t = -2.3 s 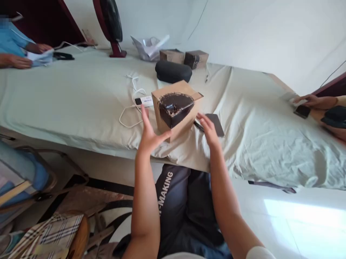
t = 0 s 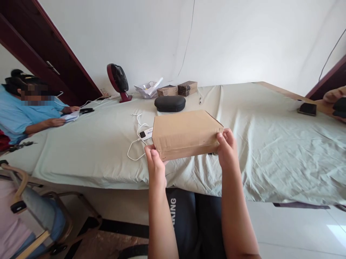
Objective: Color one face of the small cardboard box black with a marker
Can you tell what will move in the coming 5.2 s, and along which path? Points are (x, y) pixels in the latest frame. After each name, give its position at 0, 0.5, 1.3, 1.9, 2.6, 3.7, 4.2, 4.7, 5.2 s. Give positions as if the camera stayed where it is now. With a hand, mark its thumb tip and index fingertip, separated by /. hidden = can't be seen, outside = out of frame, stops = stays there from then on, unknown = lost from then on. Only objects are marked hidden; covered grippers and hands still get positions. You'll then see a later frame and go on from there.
cardboard box with a blackened corner: (187, 135) (195, 142) (173, 155) (170, 145) (165, 144) (172, 149) (174, 150) (173, 148) (172, 138)
black marker: hidden hidden hidden hidden (200, 144) (215, 144) (200, 155) (199, 160) (195, 172)
black marker cap: hidden hidden hidden hidden (193, 139) (199, 151) stops
left hand: (149, 148)/(156, 143) (159, 153)/(154, 140) (147, 168)/(146, 148) (167, 160)/(150, 142) (161, 152)/(135, 139) (169, 153)/(146, 137) (173, 156)/(150, 136) (173, 155)/(150, 137) (183, 156)/(162, 138)
right hand: (219, 132)/(220, 137) (217, 145)/(229, 120) unknown

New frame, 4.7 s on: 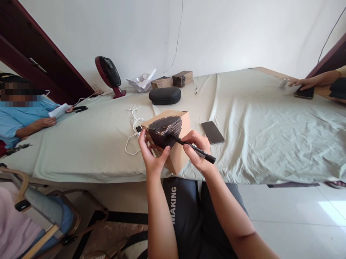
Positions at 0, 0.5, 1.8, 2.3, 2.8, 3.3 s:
cardboard box with a blackened corner: (169, 140) (167, 129) (165, 135) (159, 131) stops
black marker: (195, 149) (189, 160) (194, 153) (206, 130) (207, 145) (201, 145)
left hand: (169, 146)/(144, 129) (179, 146)/(156, 129) (166, 149)/(142, 131) (179, 146)/(181, 137) (193, 151)/(193, 139) (194, 151)/(193, 140)
right hand: (185, 145)/(184, 146) (179, 151)/(176, 152) (184, 147)/(184, 149) (210, 133)/(202, 129) (211, 148)/(205, 147) (200, 146)/(197, 143)

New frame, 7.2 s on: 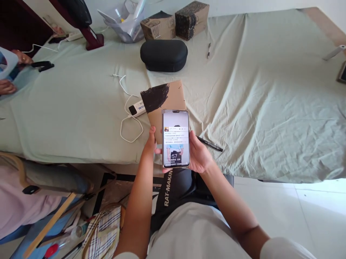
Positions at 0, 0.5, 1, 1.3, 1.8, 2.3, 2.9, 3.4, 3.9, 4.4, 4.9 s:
cardboard box with a blackened corner: hidden hidden (162, 114) (165, 117) (165, 117) (165, 118) (163, 117) (163, 117) (174, 128) (196, 133) (194, 138)
dark smartphone: (176, 138) (168, 137) (190, 134) (211, 132) (219, 129) (224, 121) stops
right hand: (187, 125)/(164, 130) (169, 151)/(155, 135) (201, 127)/(178, 125) (218, 129)/(203, 127) (223, 124)/(216, 130) (228, 130)/(233, 124) (221, 149)/(221, 140) (220, 149)/(217, 144) (204, 161)/(210, 141) (224, 163)/(232, 119) (219, 160)/(228, 127)

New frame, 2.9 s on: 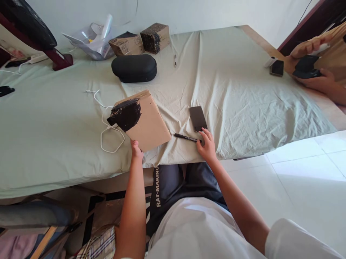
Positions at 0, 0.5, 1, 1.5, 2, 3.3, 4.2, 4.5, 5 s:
cardboard box with a blackened corner: (142, 122) (142, 122) (154, 130) (170, 129) (170, 133) (173, 124) (175, 140) (172, 141) (164, 149)
left hand: (134, 141)/(139, 130) (135, 141)/(140, 131) (145, 150)/(149, 141) (157, 149)/(135, 137) (158, 158)/(138, 139) (154, 148)/(130, 130) (154, 147)/(138, 134) (156, 145)/(132, 131) unknown
right hand: (199, 140)/(197, 133) (198, 141)/(195, 137) (184, 152)/(186, 134) (192, 146)/(196, 112) (190, 146)/(195, 119) (199, 140)/(202, 116) (200, 143)/(191, 135) (193, 155)/(190, 139) (189, 175)/(184, 152)

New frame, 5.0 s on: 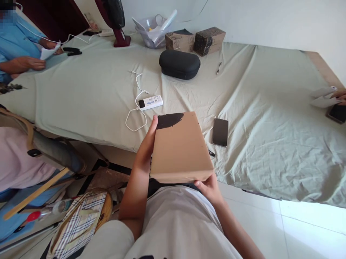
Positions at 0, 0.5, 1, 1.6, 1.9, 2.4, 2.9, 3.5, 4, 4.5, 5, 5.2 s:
cardboard box with a blackened corner: (180, 147) (177, 145) (179, 144) (181, 139) (178, 139) (154, 125) (161, 125) (174, 136) (172, 129) (169, 130) (169, 131) (174, 131)
black marker: (211, 153) (211, 153) (211, 153) (211, 153) (211, 153) (202, 142) (201, 141) (211, 148) (193, 166) (195, 160) (205, 142) (212, 141)
right hand: (194, 183)/(196, 159) (198, 176)/(201, 151) (190, 173)/(197, 144) (194, 157)/(189, 149) (197, 156)/(189, 145) (201, 144)/(199, 144) (203, 144)/(203, 147) (203, 144)/(207, 140) (179, 148)/(177, 150) (186, 144)/(185, 150) (194, 133)/(196, 138) (198, 130)/(199, 134)

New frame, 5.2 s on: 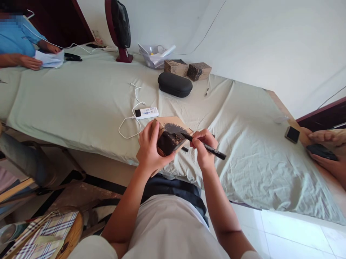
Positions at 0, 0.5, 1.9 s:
black marker: (204, 146) (204, 142) (202, 173)
left hand: (172, 150)/(158, 121) (171, 155)/(160, 126) (162, 147)/(149, 127)
right hand: (192, 138)/(193, 141) (192, 137)/(194, 142) (196, 166)/(194, 163)

